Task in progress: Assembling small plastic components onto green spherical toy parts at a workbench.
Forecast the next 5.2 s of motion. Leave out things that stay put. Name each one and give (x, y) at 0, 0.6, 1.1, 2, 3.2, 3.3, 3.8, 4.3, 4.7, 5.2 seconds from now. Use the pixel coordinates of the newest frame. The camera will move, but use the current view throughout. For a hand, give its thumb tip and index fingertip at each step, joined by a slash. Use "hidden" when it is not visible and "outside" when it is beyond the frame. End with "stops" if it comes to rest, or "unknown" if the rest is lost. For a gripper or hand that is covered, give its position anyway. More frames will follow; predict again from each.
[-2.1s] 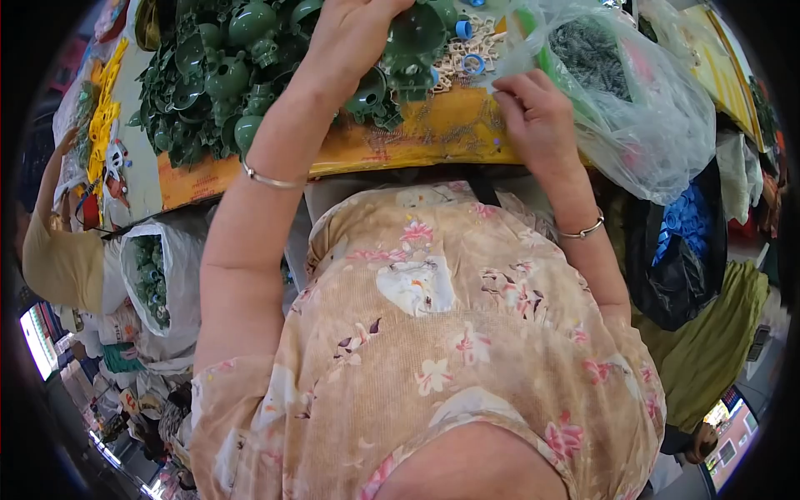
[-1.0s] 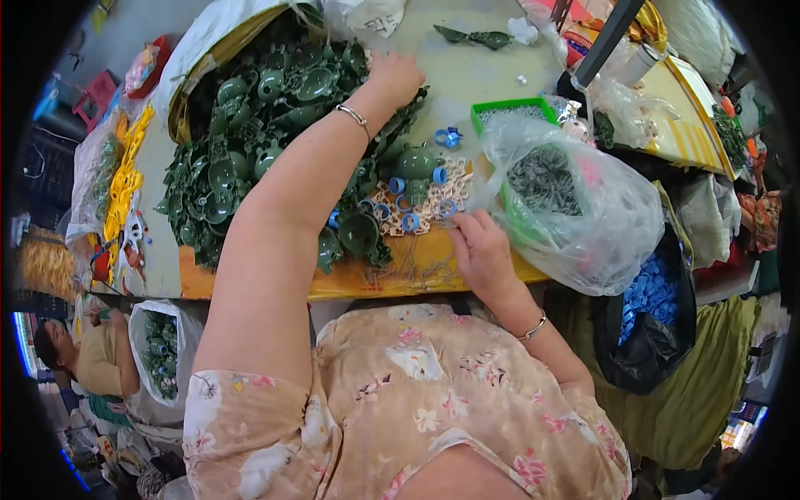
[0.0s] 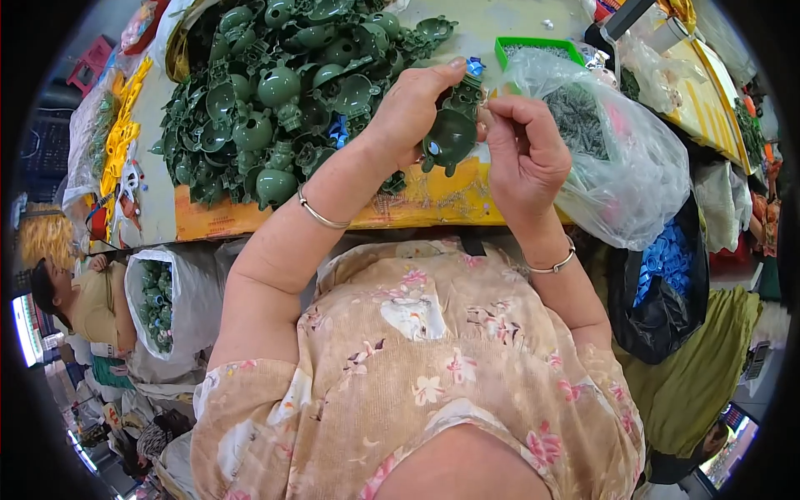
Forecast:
green plastic toy half-shell: (451, 129) (461, 153) (456, 161) hidden hidden hidden hidden hidden hidden hidden
green plastic toy half-shell: (431, 32) (431, 32) (431, 32) (431, 32) (460, 94) (460, 96) (466, 107) (462, 111) (437, 71) outside
left hand: (456, 58)/(476, 94) (471, 83)/(488, 99) (468, 99)/(485, 116) outside (462, 43)/(488, 65) (460, 44)/(486, 66) (465, 55)/(478, 75) (466, 65)/(477, 82) (459, 4)/(459, 25) outside
right hand: (485, 117)/(491, 111) (482, 125)/(482, 123) (469, 135)/(474, 130) (475, 170)/(469, 166) (482, 128)/(481, 119) (479, 131)/(479, 122) (464, 147)/(465, 135) (464, 147)/(464, 136) (481, 145)/(481, 141) (482, 163)/(483, 159)

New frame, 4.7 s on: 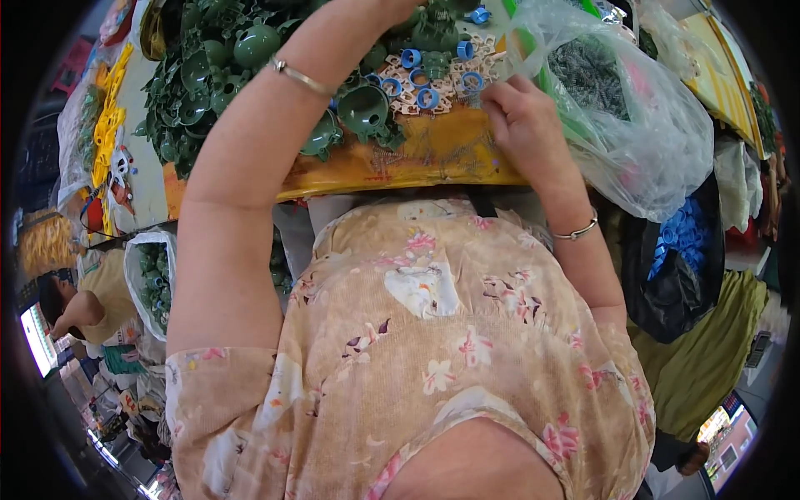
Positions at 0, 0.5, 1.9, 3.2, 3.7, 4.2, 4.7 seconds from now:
green plastic toy half-shell: (440, 19) outside hidden hidden hidden hidden hidden
green plastic toy half-shell: hidden hidden (440, 134) (449, 149) (420, 101) outside hidden
left hand: outside outside (470, 82)/(481, 73) (454, 56)/(479, 93) (432, 30)/(442, 48) outside (479, 38)/(479, 39)
right hand: (490, 98)/(490, 94) (491, 118)/(492, 114) (501, 88)/(491, 77) (459, 123)/(458, 113) (510, 87)/(511, 71) (486, 120)/(486, 115) (510, 88)/(497, 80)

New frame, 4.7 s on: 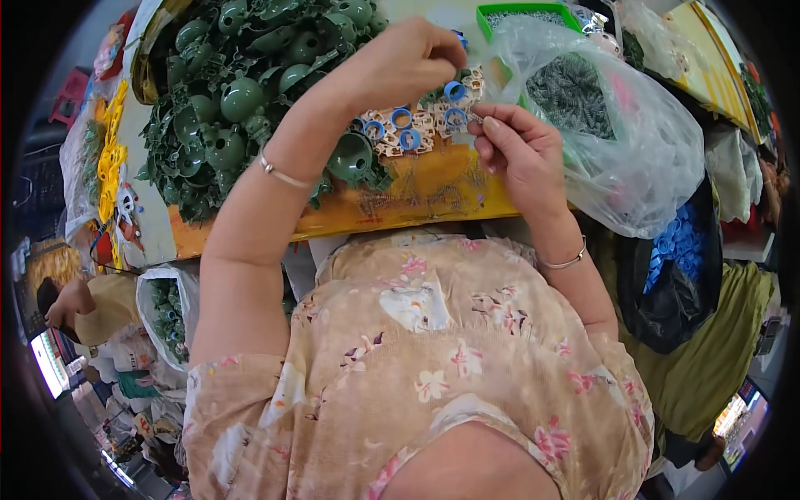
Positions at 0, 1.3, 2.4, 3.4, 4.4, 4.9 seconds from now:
green plastic toy half-shell: hidden (428, 86) (449, 115) hidden hidden hidden
green plastic toy half-shell: (424, 79) (424, 79) (424, 79) (424, 79) (435, 62) (418, 100)
left hand: (450, 70)/(453, 69) (451, 78)/(433, 44) (447, 73)/(467, 71) outside (440, 65)/(441, 32) (406, 34)/(445, 46)
right hand: (487, 120)/(473, 112) (485, 135)/(482, 125) (451, 152)/(448, 148) (454, 147)/(465, 149) (464, 138)/(474, 137) (463, 138)/(458, 122)

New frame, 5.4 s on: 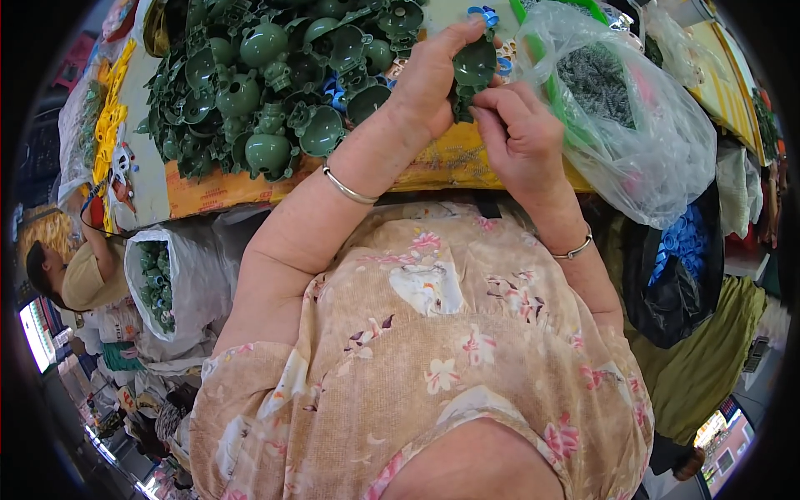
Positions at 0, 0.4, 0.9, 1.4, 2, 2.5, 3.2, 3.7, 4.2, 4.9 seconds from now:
green plastic toy half-shell: (472, 67) (471, 69) (472, 71) (442, 33) outside outside hidden hidden hidden hidden
green plastic toy half-shell: (400, 19) (400, 19) (400, 19) (400, 19) (400, 19) (422, 26) (479, 85) (480, 106) (462, 84) hidden
left hand: (471, 20)/(490, 36) (471, 23)/(490, 36) (460, 16)/(487, 33) outside outside (412, 15)/(421, 14) (467, 80)/(494, 48) (466, 95)/(492, 61) (459, 68)/(481, 41) outside
right hand: (478, 111)/(479, 99) (478, 108)/(480, 100) (469, 109)/(469, 88) (485, 109)/(476, 99) (474, 132)/(467, 125) (478, 117)/(472, 107) (509, 78)/(511, 67) (493, 88)/(497, 79) (491, 80)/(495, 73) (462, 124)/(452, 118)

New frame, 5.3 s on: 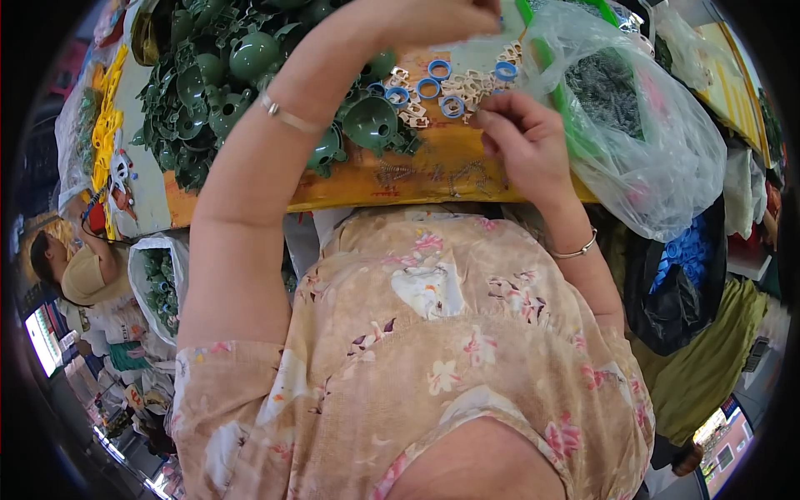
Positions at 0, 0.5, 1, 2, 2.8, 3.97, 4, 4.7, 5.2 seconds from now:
green plastic toy half-shell: outside outside outside (423, 4) (469, 81) hidden hidden hidden hidden
green plastic toy half-shell: hidden hidden hidden hidden outside hidden hidden hidden (457, 12)
left hand: (498, 14)/(488, 15) (469, 125)/(455, 126) outside (406, 14)/(412, 2) (473, 25)/(493, 83) outside outside outside (447, 8)/outside
right hand: (482, 114)/(477, 116) (502, 112)/(501, 112) (480, 131)/(488, 134) (471, 140)/(470, 131) (507, 72)/(510, 64) (457, 141)/(464, 140) (456, 143)/(463, 142) (468, 155)/(463, 145) (510, 89)/(504, 77)

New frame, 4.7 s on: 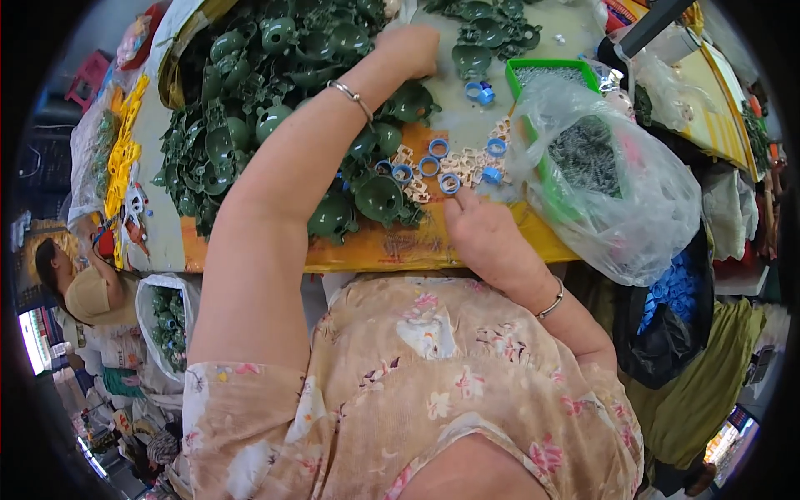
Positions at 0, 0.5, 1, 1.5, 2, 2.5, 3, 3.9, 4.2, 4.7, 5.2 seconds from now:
green plastic toy half-shell: hidden (457, 98) (476, 169) (469, 172) hidden hidden hidden hidden hidden hidden hidden
green plastic toy half-shell: (411, 102) (411, 102) (411, 102) (411, 102) (411, 102) (412, 108) (415, 119) (471, 130) (480, 133) (469, 132) (459, 130)
left hand: (429, 69)/(417, 53) (449, 92)/(460, 82) (464, 158)/(490, 126) (453, 155)/(475, 122) (465, 5)/outside (450, 72)/(447, 68) (409, 92)/(422, 86) (483, 87)/(494, 96) (487, 95)/(503, 107) (464, 91)/(485, 103) (459, 83)/(473, 97)
right hand: (464, 226)/(461, 216) (500, 170)/(494, 160) (496, 145)/(500, 140) (482, 153)/(486, 131) (437, 223)/(442, 216) (462, 217)/(461, 213) (477, 194)/(472, 187) (469, 171)/(470, 162) (473, 182)/(476, 181) (464, 173)/(464, 161) (457, 179)/(457, 175)

